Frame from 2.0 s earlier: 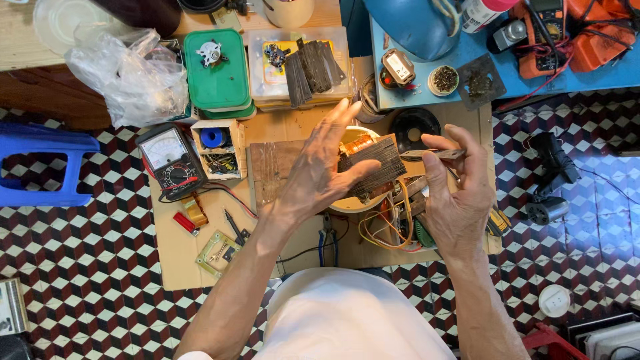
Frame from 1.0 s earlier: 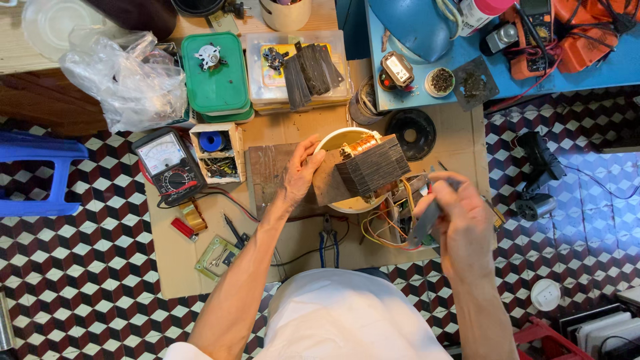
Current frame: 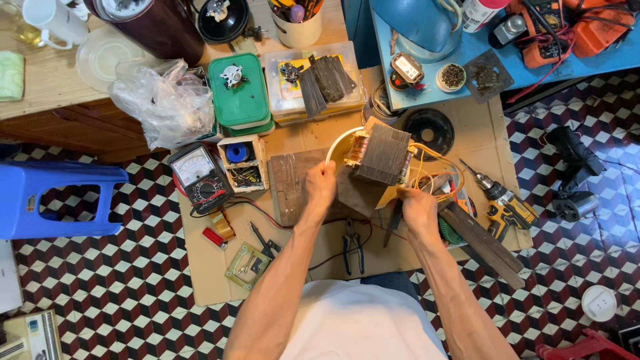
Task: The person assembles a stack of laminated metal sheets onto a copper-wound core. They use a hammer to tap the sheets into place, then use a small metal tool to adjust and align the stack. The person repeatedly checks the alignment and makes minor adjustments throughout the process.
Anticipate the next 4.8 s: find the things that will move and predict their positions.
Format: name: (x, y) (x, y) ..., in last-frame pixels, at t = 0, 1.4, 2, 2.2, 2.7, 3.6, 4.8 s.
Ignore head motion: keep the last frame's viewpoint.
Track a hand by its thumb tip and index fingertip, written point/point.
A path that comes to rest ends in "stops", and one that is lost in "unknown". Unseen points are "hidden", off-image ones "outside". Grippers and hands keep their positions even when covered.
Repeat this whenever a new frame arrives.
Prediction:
dark metal lamination strip: (393, 222) (423, 150) hidden hidden hidden (420, 117) (423, 116)
left hand: (332, 160)/(330, 169) (392, 162)/(365, 138) (408, 166)/(368, 136) (407, 164)/(367, 135) (410, 166)/(369, 137) (410, 163)/(371, 134) (400, 115)/(389, 121)
right hand: (401, 193)/(391, 194) (424, 141)/(422, 108) (417, 148)/(407, 127) (417, 150)/(408, 126) (434, 138)/(423, 119) (419, 119)/(429, 94) (422, 120)/(431, 104)

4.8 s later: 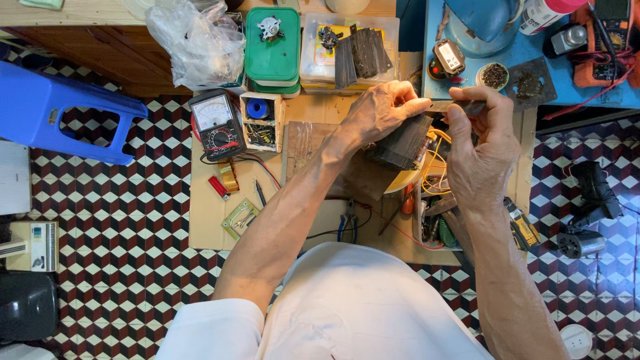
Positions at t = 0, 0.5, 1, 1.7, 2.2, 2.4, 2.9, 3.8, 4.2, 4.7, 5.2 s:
dark metal lamination strip: (452, 107) (439, 102) (435, 102) (432, 99) (426, 99) (426, 99) (421, 100) (413, 103) (416, 109) (421, 107) hidden
left hand: (428, 103)/(414, 108) (414, 104)/(415, 100) (408, 105)/(412, 98) (405, 106)/(408, 98) (405, 107)/(408, 98) (405, 107)/(409, 98) (406, 107)/(409, 98) (400, 110)/(417, 95) (401, 109)/(414, 109) (405, 111)/(413, 111) (407, 111)/(413, 114)
right hand: (451, 108)/(465, 93) (437, 103)/(447, 93) (431, 105)/(442, 91) (429, 109)/(440, 94) (427, 115)/(438, 99) (426, 114)/(437, 100) (420, 112)/(430, 95) (414, 108)/(419, 91) (418, 113)/(422, 94) (441, 91)/(434, 77) (426, 108)/(433, 88)

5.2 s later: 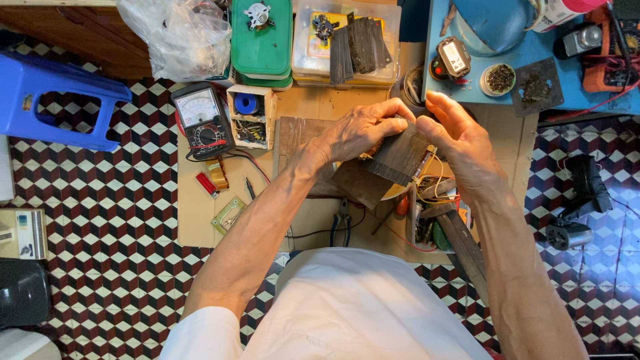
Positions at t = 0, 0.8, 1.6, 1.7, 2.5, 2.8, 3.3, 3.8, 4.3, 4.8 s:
laminated transformer core with copper winding: (400, 154) (401, 154) (401, 152) (401, 150) (390, 155) (391, 157) (387, 155) (394, 152) (403, 149) (408, 155)
wooden-handled hammer: (462, 245) (462, 245) (462, 245) (462, 245) (494, 283) (463, 192) (446, 164) (469, 138) (460, 137) (460, 137)
left hand: (403, 123)/(410, 123) (403, 128)/(408, 124) (399, 132)/(405, 126) (397, 134)/(405, 126) (391, 131)/(395, 130) (393, 130)/(394, 131) (389, 130)/(396, 128) (399, 152)/(400, 103) (403, 152)/(397, 93) (406, 154)/(394, 100)
right hand: (423, 122)/(433, 94) (424, 129)/(423, 110) (523, 156)/(506, 148) (509, 195)/(498, 194) (485, 247)/(490, 243) (447, 180)/(464, 154) (435, 161)/(445, 133) (451, 110)/(438, 125) (439, 115)/(429, 130) (439, 120)/(434, 134)

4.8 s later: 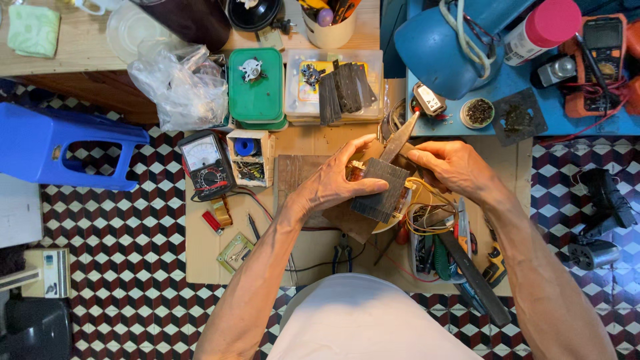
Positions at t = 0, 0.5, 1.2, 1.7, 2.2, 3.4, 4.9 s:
wooden-handled hammer: (435, 167) (478, 264) (446, 274) (426, 293) stops
dark metal lamination strip: hidden hidden hidden hidden (446, 173) (409, 158) (407, 157)
dark metal lamination strip: hidden hidden (327, 100) (356, 137) (343, 183) (347, 216) (346, 216)
left hand: (382, 188)/(371, 136) (326, 109)/(317, 114) (322, 110)/(316, 112) (332, 167)/(338, 164) (331, 199)/(337, 196) (337, 211)/(342, 227) (383, 176)/(387, 150)
right hand: (413, 153)/(412, 165) (466, 261)/(480, 252) (447, 274)/(471, 263) (458, 222)/(442, 212) (481, 160)/(458, 155) (408, 161)/(421, 140) (400, 161)/(415, 134)

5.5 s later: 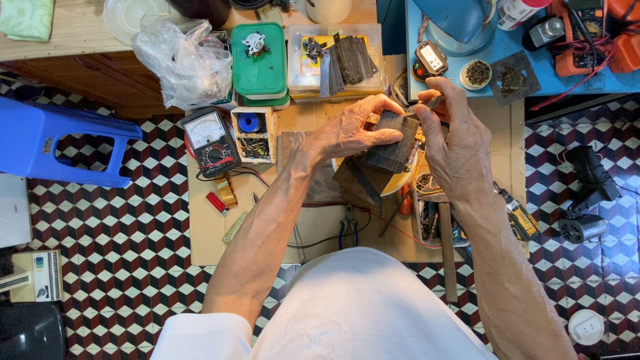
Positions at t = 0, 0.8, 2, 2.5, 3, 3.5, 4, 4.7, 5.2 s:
dark metal lamination strip: (426, 105) (424, 103) (421, 103) (421, 103) (421, 103) (420, 105) (420, 104) (421, 106) (419, 117)
right hand: (418, 110)/(432, 81) (417, 110)/(428, 82) (414, 109)/(425, 83) (415, 111)/(425, 83) (414, 110)/(424, 83) (414, 113)/(423, 86) (413, 112)/(423, 85) (414, 112)/(423, 87) (412, 126)/(422, 109)

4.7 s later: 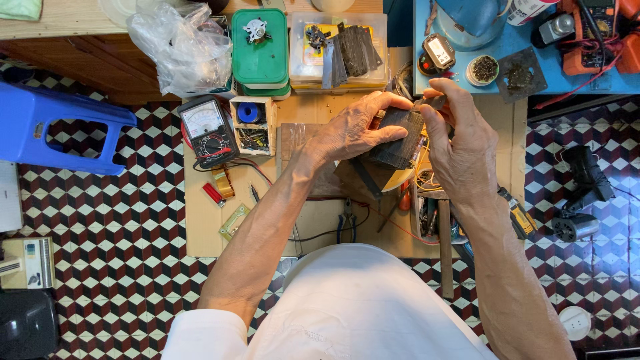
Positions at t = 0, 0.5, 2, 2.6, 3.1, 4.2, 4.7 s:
dark metal lamination strip: (430, 102) (427, 114) (421, 99) (424, 96) (428, 94) (427, 132) (451, 137)
left hand: (405, 134)/(409, 105) (401, 133)/(404, 107) (395, 126)/(403, 108) (396, 126)/(404, 112) (399, 125)/(407, 110) (394, 126)/(396, 111) (400, 108)/(409, 81)
right hand: (422, 108)/(434, 82) (420, 123)/(431, 106) (414, 106)/(421, 89) (418, 100)/(427, 81) (421, 92)/(433, 74) (419, 126)/(418, 117) (446, 135)/(449, 121)

